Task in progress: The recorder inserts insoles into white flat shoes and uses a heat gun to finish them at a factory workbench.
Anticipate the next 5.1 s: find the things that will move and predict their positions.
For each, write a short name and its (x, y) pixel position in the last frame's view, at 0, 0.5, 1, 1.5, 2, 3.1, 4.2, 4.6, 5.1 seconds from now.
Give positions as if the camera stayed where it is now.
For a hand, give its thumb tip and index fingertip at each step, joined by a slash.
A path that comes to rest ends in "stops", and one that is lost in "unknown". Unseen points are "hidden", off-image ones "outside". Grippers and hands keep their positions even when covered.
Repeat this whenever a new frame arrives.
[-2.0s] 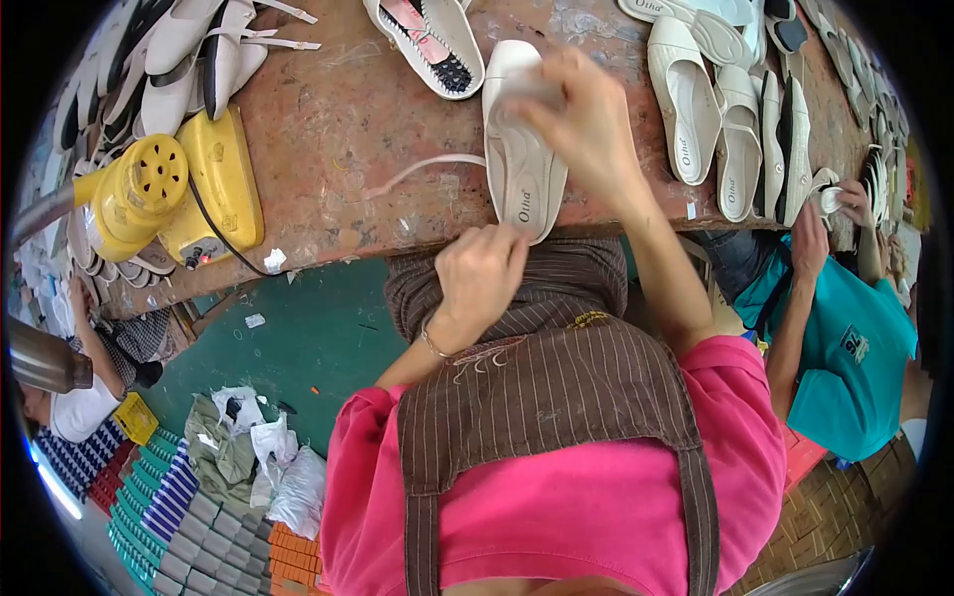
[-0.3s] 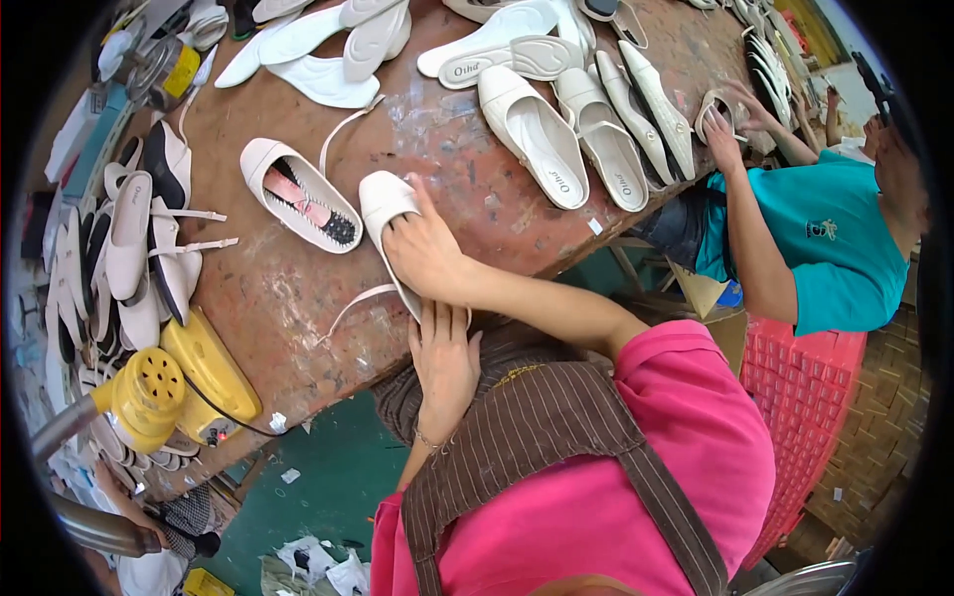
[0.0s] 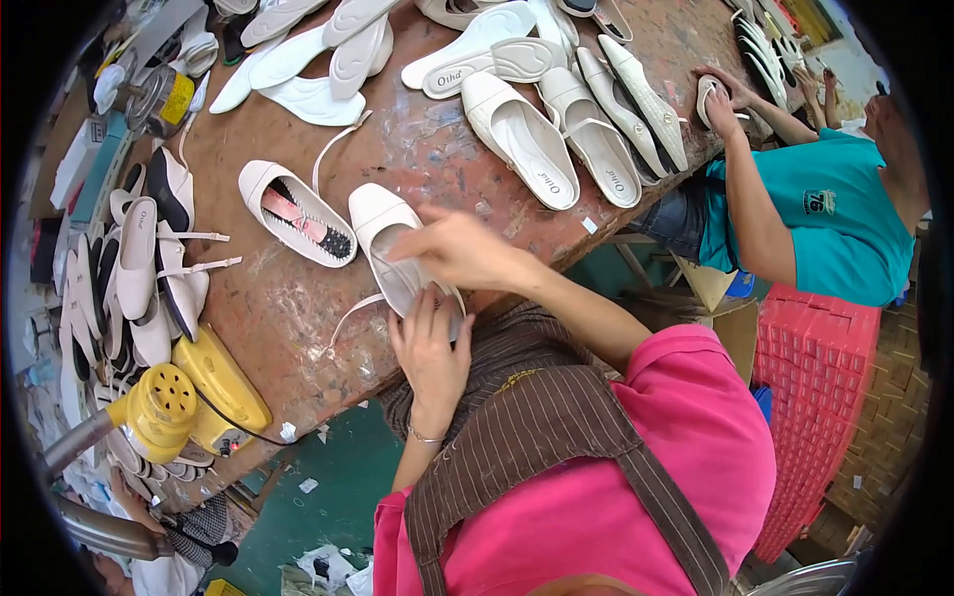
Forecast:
white slingback flat shoe: (400, 256) (371, 308) (273, 360) (273, 360) (273, 360) (273, 360) (273, 360) (273, 360) hidden
white slingback flat shoe: (519, 137) (503, 153) (383, 247) (371, 279) (350, 332) (206, 383) (257, 357) (257, 360) (263, 375)
cream Otha insole: (410, 274) (348, 317) (283, 365) (283, 365) (283, 365) (283, 365) hidden hidden hidden
left hand: (466, 325)/(443, 297) (378, 358)/(372, 342) (373, 338)/(339, 303) (394, 323)/(360, 301) (383, 322)/(361, 293) (241, 391)/(224, 385) (268, 380)/(258, 379) (269, 392)/(262, 396) (276, 400)/(262, 406)
right hand: (428, 262)/(406, 256) (527, 175)/(536, 168) (445, 267)/(464, 261) (419, 308)/(415, 247) (415, 346)/(376, 320) (490, 371)/(454, 379) (637, 527)/outside (427, 66)/(391, 47) outside

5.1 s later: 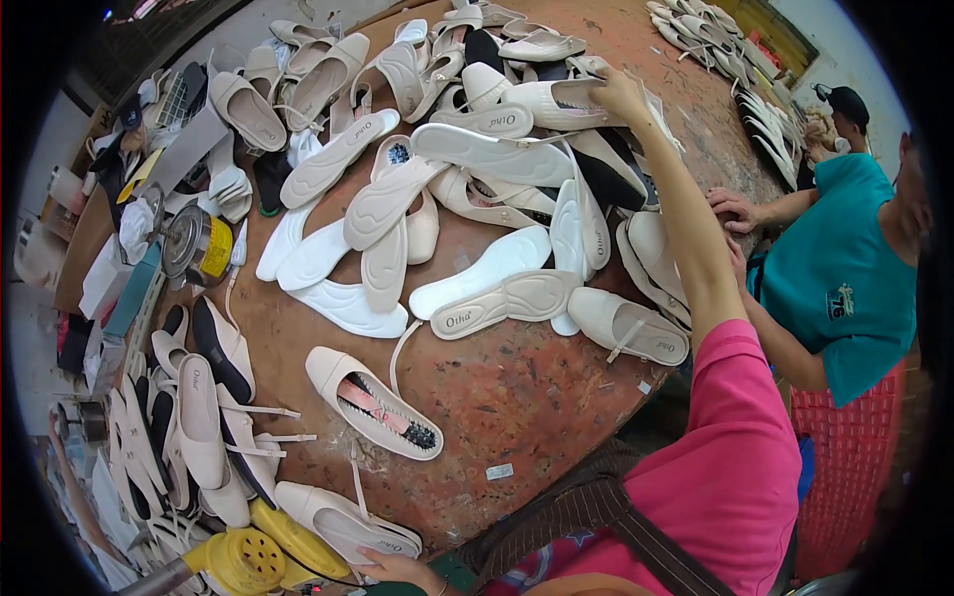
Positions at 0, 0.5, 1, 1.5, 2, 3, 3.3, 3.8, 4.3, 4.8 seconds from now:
white flat shoe with pink and black footbed: (373, 404) (373, 404) (373, 404) (373, 404) (373, 404) (373, 404) (373, 404) (310, 384) (311, 399) (311, 399)
white flat shoe with pink and black footbed: (566, 104) (584, 143) (496, 477) (508, 486) (541, 488) (444, 455) (456, 400) (363, 388) (372, 398) (375, 407)
white flat shoe with pink and black footbed: hidden hidden hidden hidden hidden (635, 121) (635, 121) (604, 102) (595, 160) (432, 423)
left hand: (357, 550)/(340, 551) (374, 551)/(340, 578) (529, 498)/(451, 486) (540, 500)/(470, 495) (554, 492)/(501, 513) (504, 464)/(443, 443) (471, 437)/(432, 402) (350, 426)/(335, 409) (392, 464)/(357, 448) (476, 487)/(401, 450)
right hand: (590, 90)/(594, 77) (624, 148)/(618, 127) (485, 436)/(464, 433) (488, 462)/(466, 466) (505, 499)/(492, 508) (499, 445)/(483, 433) (646, 226)/(630, 203) (605, 118)/(620, 110) (675, 185)/(604, 185) (544, 434)/(482, 400)

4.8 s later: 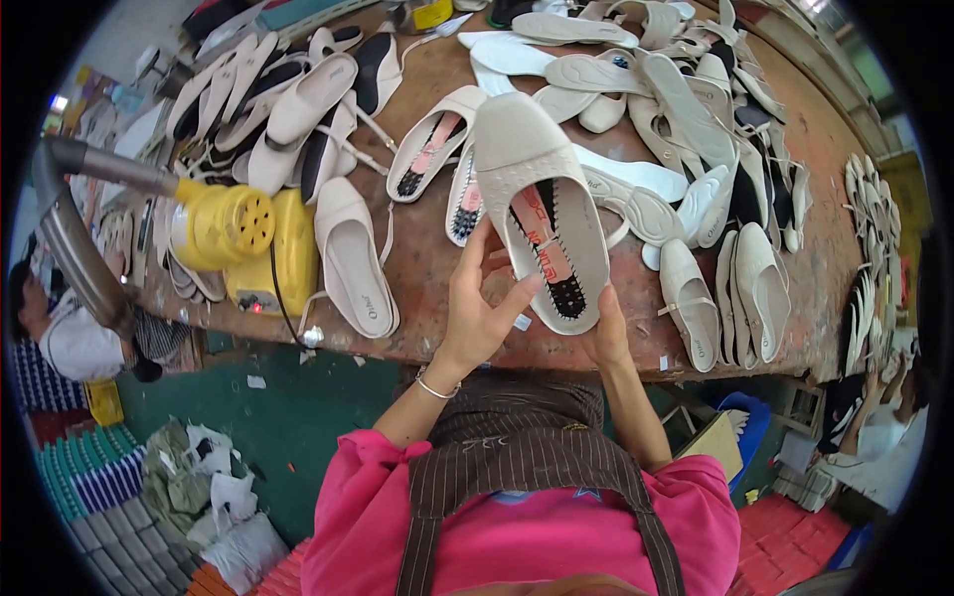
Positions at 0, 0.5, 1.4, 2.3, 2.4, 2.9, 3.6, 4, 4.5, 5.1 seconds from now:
white flat shoe with pink and black footbed: (540, 209) (543, 268) (468, 139) stops
white flat shoe with pink and black footbed: hidden hidden (776, 147) (755, 144) (720, 149) (470, 283) (475, 345) (472, 349) (466, 334) (558, 157)
left hand: (535, 277)/(496, 208) (514, 312)/(487, 253) (423, 155)/(398, 125) (433, 229)/(395, 185) (473, 241)/(441, 187) (395, 289)/(468, 260) (462, 338)/(506, 369) (469, 366)/(479, 393) (468, 323)/(498, 350) (443, 121)/(449, 108)
right hand: (612, 287)/(569, 243) (555, 315)/(548, 274) (768, 142)/(762, 137) (774, 150)/(776, 142) (713, 198)/(737, 161) (573, 328)/(569, 294) (479, 358)/(486, 258) (473, 338)/(499, 259) (483, 312)/(510, 247) (774, 217)/(772, 206)

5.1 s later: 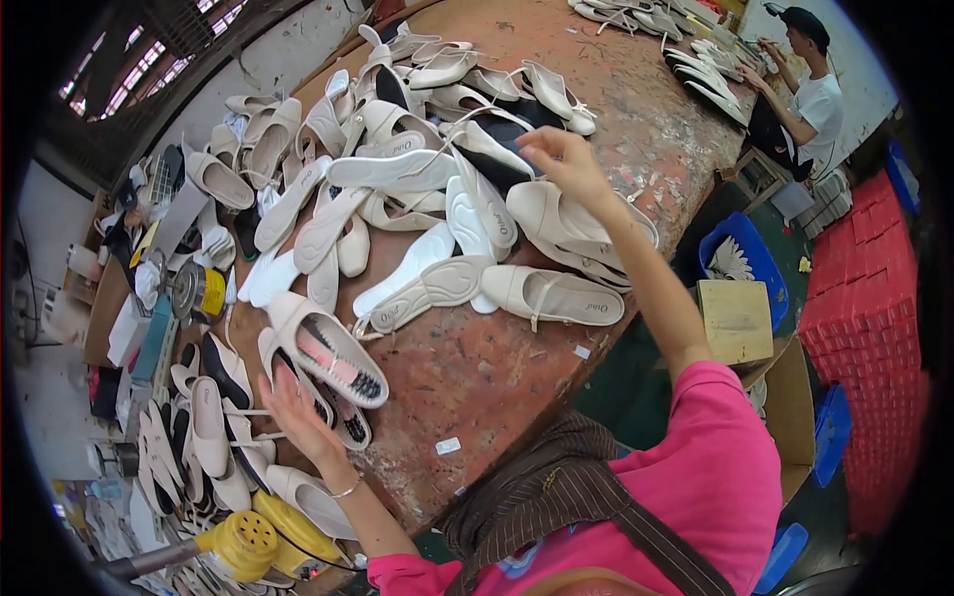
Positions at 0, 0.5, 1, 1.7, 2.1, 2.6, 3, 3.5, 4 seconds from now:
white slingback flat shoe: hidden (496, 84) (439, 181) (326, 453) (357, 477) (397, 457) (390, 480) (394, 507) (403, 524)
left hand: (265, 400)/(267, 375) (462, 455)/(434, 435) (467, 445)/(439, 426) (354, 463)/(321, 441) (394, 500)/(347, 475) (442, 514)/(403, 465) (444, 484)/(419, 462) (437, 472)/(395, 456) (420, 488)/(373, 466)
right hand: (521, 156)/(515, 147) (506, 110)/(510, 107) (366, 176)/(371, 174) (395, 416)/(399, 400) (426, 437)/(423, 433) (429, 462)/(403, 443) (437, 500)/(408, 485) (440, 507)/(419, 505) (440, 505)/(424, 509)

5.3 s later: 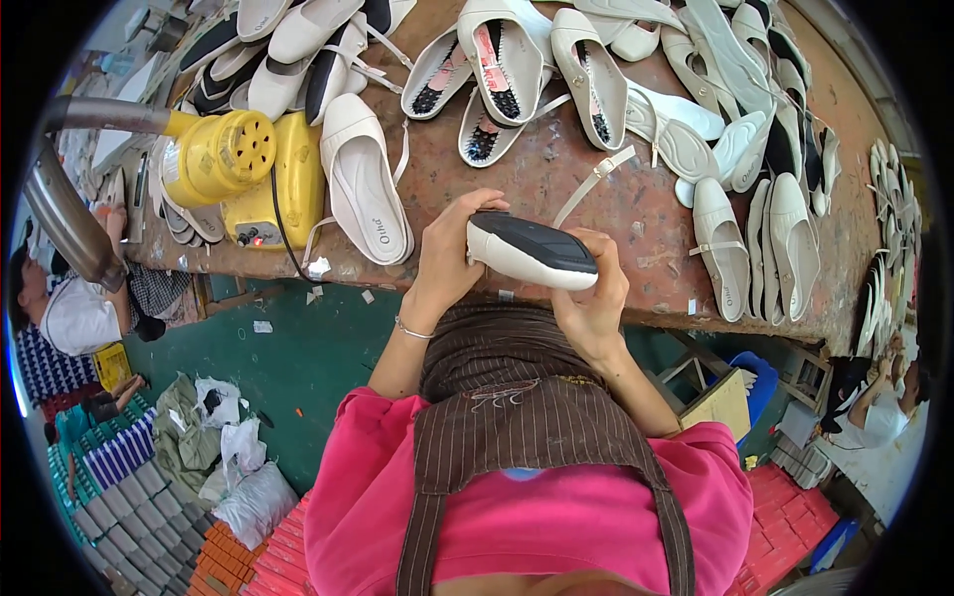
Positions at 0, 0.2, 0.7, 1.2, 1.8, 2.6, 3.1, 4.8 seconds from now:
white slingback flat shoe: (529, 250) (531, 213) (540, 250) (545, 228) (555, 214) (541, 222) (536, 237) (539, 249)
cream Otha insole: hidden hidden (641, 3) (631, 10) (729, 27) (698, 202) (621, 171) (534, 229)
left hand: (491, 239)/(497, 192) (477, 239)/(487, 188) (505, 241)/(511, 225) (492, 215)/(496, 195) (502, 219)/(505, 179) (456, 249)/(452, 221) (450, 243)/(448, 224) (452, 254)/(448, 240)
right hand: (551, 267)/(569, 245) (551, 263)/(571, 235) (686, 140)/(684, 127) (651, 13)/(644, 16) (737, 49)/(733, 36) (713, 186)/(683, 168) (631, 218)/(622, 179) (515, 279)/(493, 249)

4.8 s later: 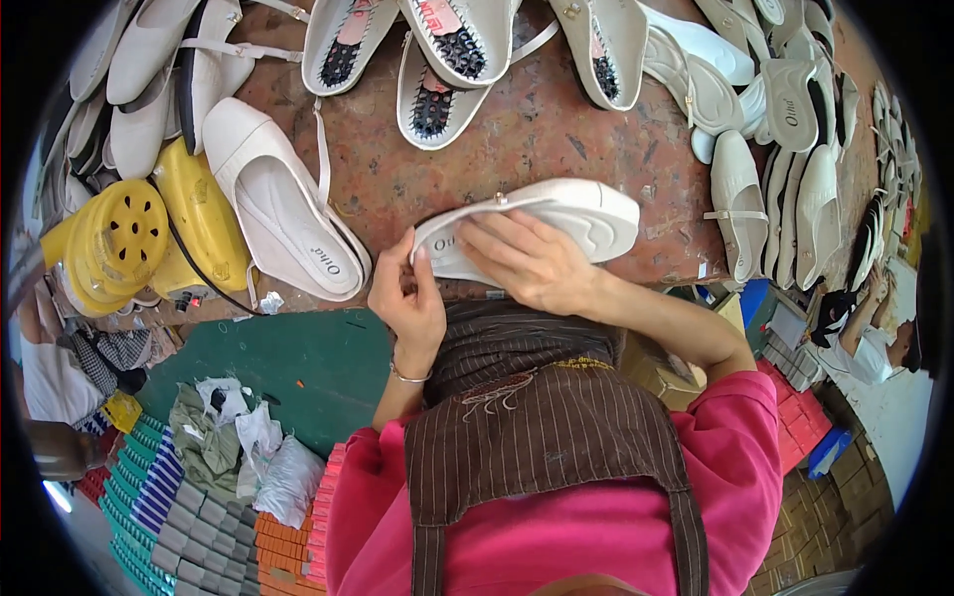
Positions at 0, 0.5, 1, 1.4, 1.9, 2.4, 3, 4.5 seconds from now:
white slingback flat shoe: (525, 226) (521, 213) (530, 192) (562, 211) (572, 194) (579, 197) (578, 193) (516, 256)
cream Otha insole: (525, 238) (521, 219) (534, 204) (561, 233) (568, 235) (575, 214) (575, 215) (502, 251)
left hand: (417, 248)/(409, 231) (410, 231)/(409, 222) (451, 265)/(441, 269) (529, 323)/(529, 299) (556, 319)/(562, 284) (565, 317)/(567, 286) (559, 316)/(565, 284) (422, 234)/(421, 217)
right hand: (500, 269)/(468, 241) (477, 267)/(431, 248) (584, 200)/(571, 174) (595, 214)/(615, 161) (563, 257)/(559, 217) (572, 221)/(586, 177) (563, 213)/(567, 161) (548, 311)/(533, 259)

